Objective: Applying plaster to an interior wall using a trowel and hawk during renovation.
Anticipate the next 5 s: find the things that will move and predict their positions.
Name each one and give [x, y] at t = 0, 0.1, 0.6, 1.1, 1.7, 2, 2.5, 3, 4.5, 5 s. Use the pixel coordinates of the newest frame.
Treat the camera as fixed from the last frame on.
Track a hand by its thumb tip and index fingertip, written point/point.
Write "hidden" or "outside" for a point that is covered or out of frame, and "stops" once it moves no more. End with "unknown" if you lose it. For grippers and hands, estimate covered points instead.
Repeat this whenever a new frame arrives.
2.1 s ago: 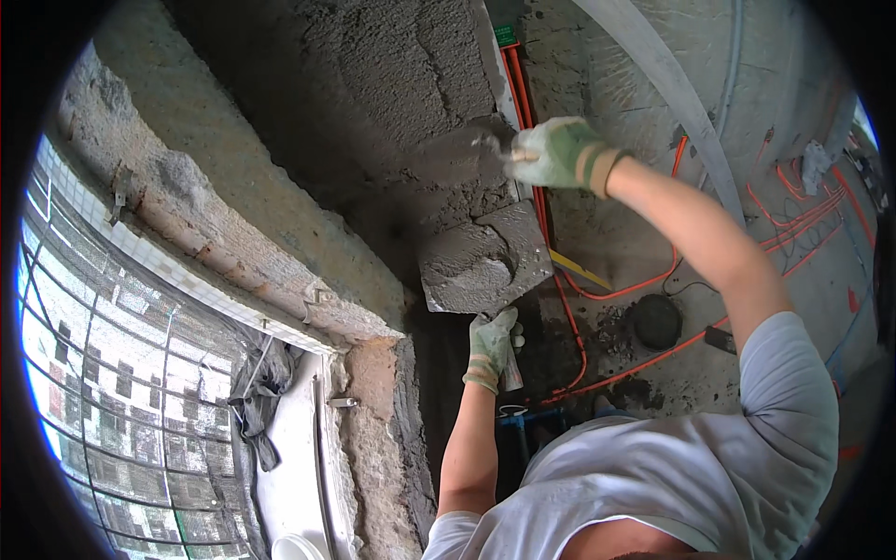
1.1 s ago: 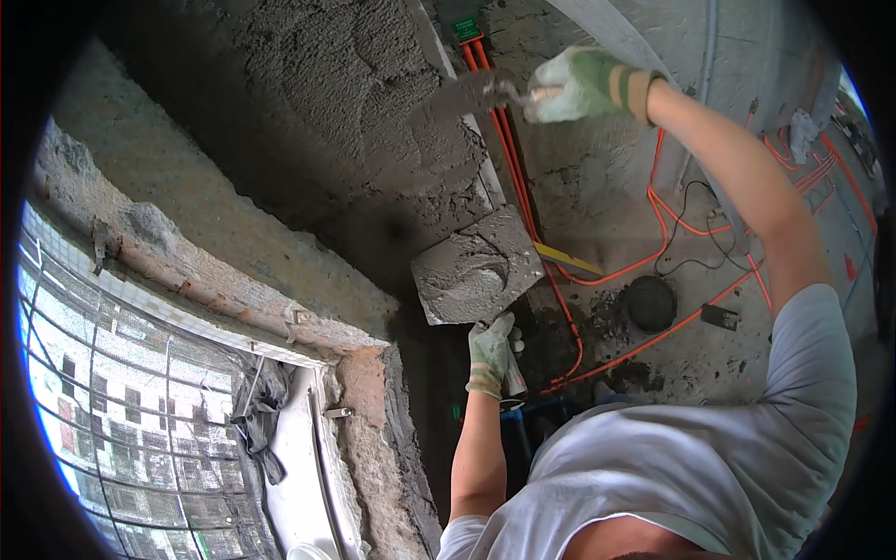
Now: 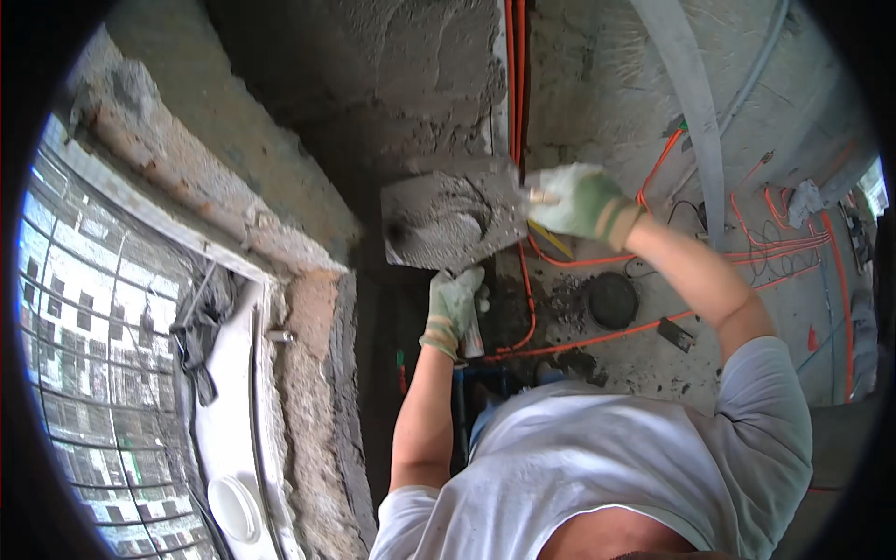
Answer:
square plastering hawk: [452, 218] [440, 220] [419, 219] [442, 227] [434, 214] [449, 212] [450, 210] [443, 210] [476, 240] [491, 283]
wooden-handled trowel: [483, 179] [474, 191] [442, 219] [411, 130] [489, 131] [436, 88] outside [455, 191] [510, 223] [618, 284]
left hand: [480, 270]/[478, 272] [468, 273]/[466, 274] [449, 286]/[445, 286] [459, 287]/[456, 283] [456, 266]/[453, 266] [474, 265]/[471, 266] [473, 265]/[471, 265] [468, 268]/[467, 269] [492, 297]/[488, 299] [501, 340]/[500, 348]
right hand: [532, 195]/[536, 177] [531, 235]/[535, 219] [501, 260]/[506, 245] [466, 162]/[477, 146] [509, 123]/[525, 114] [504, 108]/[519, 98] outside [506, 217]/[518, 209] [553, 245]/[557, 227] [644, 312]/[638, 316]

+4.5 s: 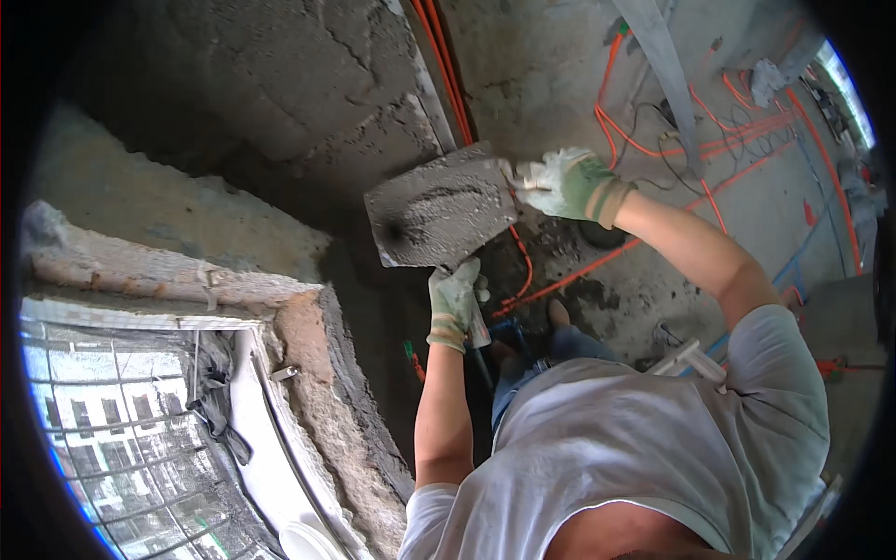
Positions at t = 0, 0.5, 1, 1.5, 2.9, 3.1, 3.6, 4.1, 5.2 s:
square plastering hawk: [441, 209] [472, 247] [557, 303] [565, 277] [577, 251] [555, 248] [462, 212] [413, 228] [361, 216]
wooden-handled trowel: [469, 182] [604, 207] [631, 234] [610, 242] [587, 224] [604, 237] [561, 207] [452, 217] [188, 78]
left hand: [477, 263]/[473, 265] [500, 302]/[502, 310] [554, 327]/[549, 329] [551, 296]/[544, 302] [562, 277]/[567, 284] [570, 290]/[562, 287] [512, 261]/[503, 263] [467, 273]/[457, 273] [404, 254]/[399, 252]
right hand: [523, 191]/[521, 170] [638, 229]/[634, 235] [650, 240]/[652, 240] [620, 250]/[624, 251] [604, 258]/[610, 254] [608, 278]/[615, 274] [606, 218]/[599, 203] [505, 195]/[488, 176] [232, 39]/[260, 15]

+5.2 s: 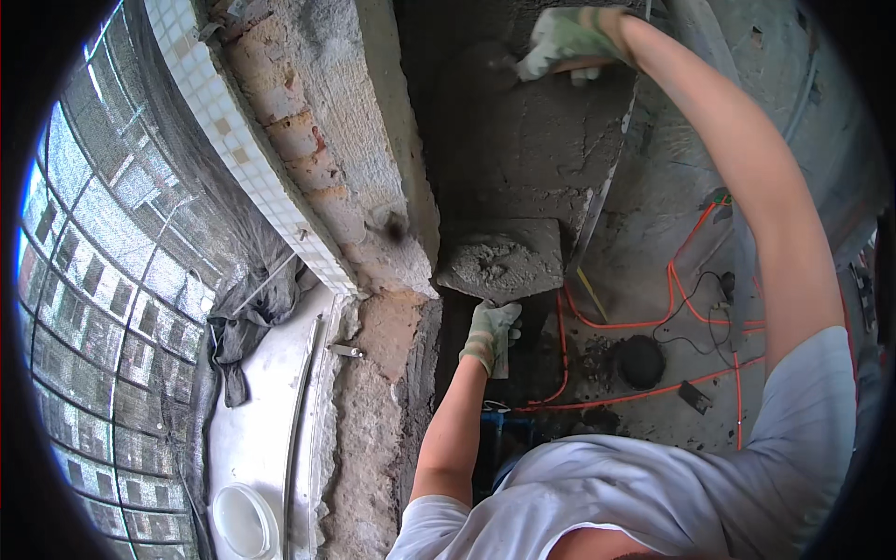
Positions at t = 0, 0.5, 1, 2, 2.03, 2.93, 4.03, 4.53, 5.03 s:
square plastering hawk: [500, 259] [503, 258] [504, 254] [509, 297] [507, 294] [503, 283] [492, 298] [500, 282] [505, 282]
wooden-handled trowel: [483, 67] [510, 102] [525, 284] [486, 229] [481, 228] [517, 199] [510, 250] [779, 348] [585, 298]
left hand: [520, 305]/[513, 304] [521, 308]/[516, 306] [521, 302]/[515, 305] [524, 342]/[523, 343] [524, 338]/[522, 338] [519, 327]/[514, 327] [510, 326]/[510, 327] [500, 323]/[496, 328] [518, 331]/[514, 334]
right hand: [540, 74]/[555, 72] [568, 131]/[566, 128] [561, 306]/[572, 298] [517, 247]/[527, 240] [515, 239]/[526, 234] [560, 225]/[571, 221] [548, 274]/[533, 289] [760, 380]/[745, 373] [610, 349]/[606, 334]

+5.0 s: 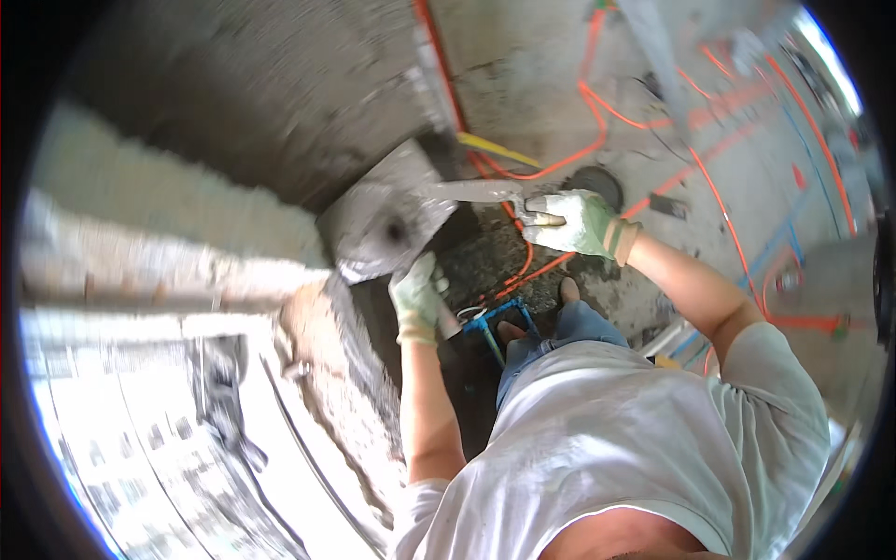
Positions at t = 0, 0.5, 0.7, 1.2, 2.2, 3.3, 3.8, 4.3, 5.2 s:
square plastering hawk: [388, 214] [409, 218] [405, 201] [413, 189] [394, 206] [393, 202] [401, 195] [411, 187] [435, 190]
wooden-handled trowel: [476, 192] [415, 213] [428, 188] [333, 95] [266, 160] [179, 77] outside [419, 162] [444, 175]
left hand: [430, 257]/[430, 260] [455, 266]/[453, 264] [439, 260]/[437, 258] [459, 227]/[453, 223] [440, 238]/[438, 240] [439, 243]/[436, 242] [445, 238]/[444, 237] [459, 222]/[459, 224] [474, 242]/[470, 240]
right hand: [535, 237]/[523, 220] [476, 234]/[479, 214] [480, 191]/[487, 170] [400, 76]/[396, 74] [295, 126]/[312, 103] [224, 51]/[258, 18] outside [475, 185]/[487, 172] [503, 192]/[510, 176]

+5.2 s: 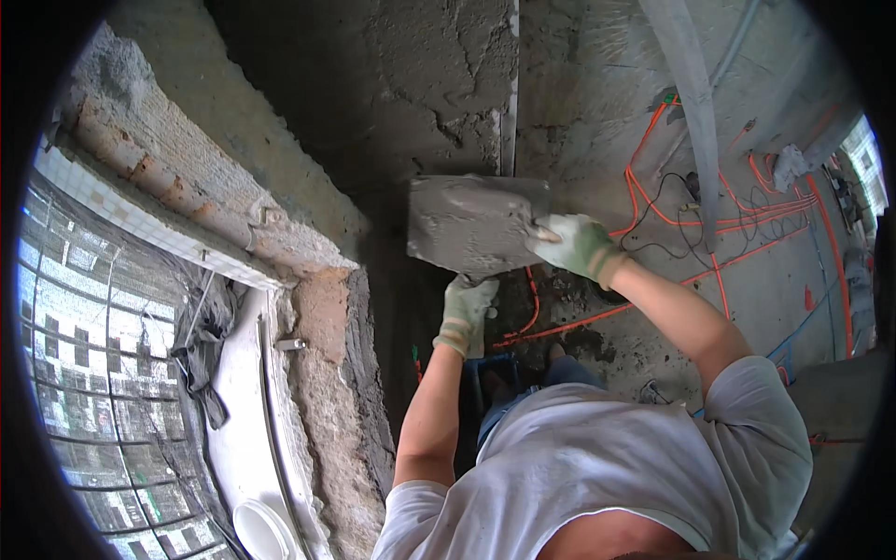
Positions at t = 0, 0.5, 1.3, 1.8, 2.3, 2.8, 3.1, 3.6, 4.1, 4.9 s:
square plastering hawk: [476, 224] [483, 227] [473, 215] [473, 214] [469, 219] [463, 228] [456, 228] [448, 225] [548, 284] [558, 320]
wooden-handled trowel: [490, 213] [471, 147] [498, 130] [525, 132] [579, 108] [425, 125] [433, 48] [514, 223] [566, 276] [595, 287]
left hand: [497, 280]/[492, 278] [502, 276]/[497, 276] [502, 263]/[496, 264] [500, 260]/[495, 263] [498, 264]/[494, 267] [492, 276]/[488, 277] [484, 275]/[483, 276] [475, 278]/[472, 280] [551, 324]/[548, 328] [542, 335]/[536, 339]
right hand: [536, 243]/[545, 231] [528, 166]/[526, 153] [558, 152]/[565, 149] [575, 160]/[582, 147] [585, 131]/[591, 121] [493, 128]/[499, 127] [507, 61]/[497, 58] [565, 240]/[566, 225] [593, 296]/[594, 284] [592, 296]/[595, 302]

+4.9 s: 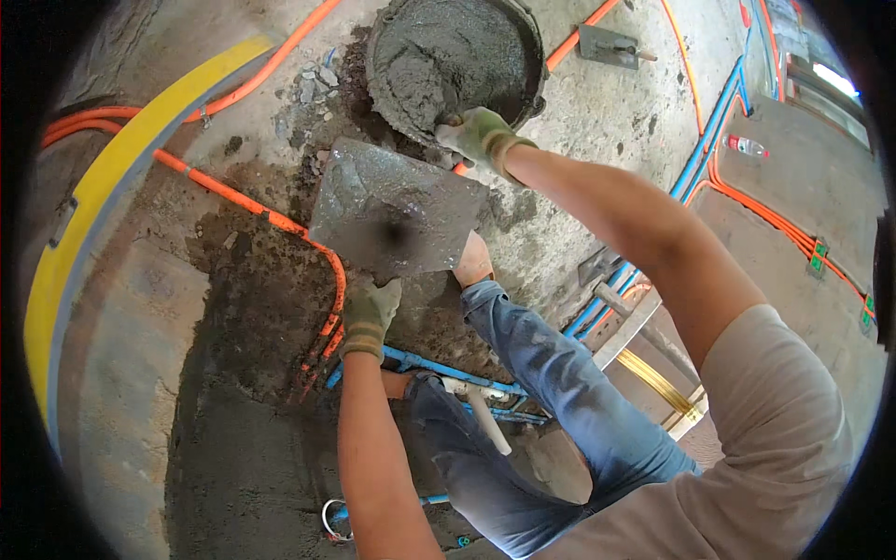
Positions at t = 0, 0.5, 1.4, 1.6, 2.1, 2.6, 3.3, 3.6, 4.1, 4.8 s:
square plastering hawk: [396, 211] [419, 154] [381, 220] [408, 164] [478, 275] hidden hidden hidden hidden hidden
wooden-handled trowel: [435, 108] [441, 143] [434, 108] [470, 105] [689, 349] hidden hidden hidden hidden hidden
left hand: [392, 280]/[387, 280] [401, 225]/[395, 235] [368, 283]/[375, 288] [409, 245]/[407, 255] [449, 391]/[482, 380] unknown
right hand: [443, 136]/[458, 145] [483, 189]/[495, 174] [466, 162]/[467, 157] [512, 192]/[512, 182] [663, 459]/[690, 393] unknown

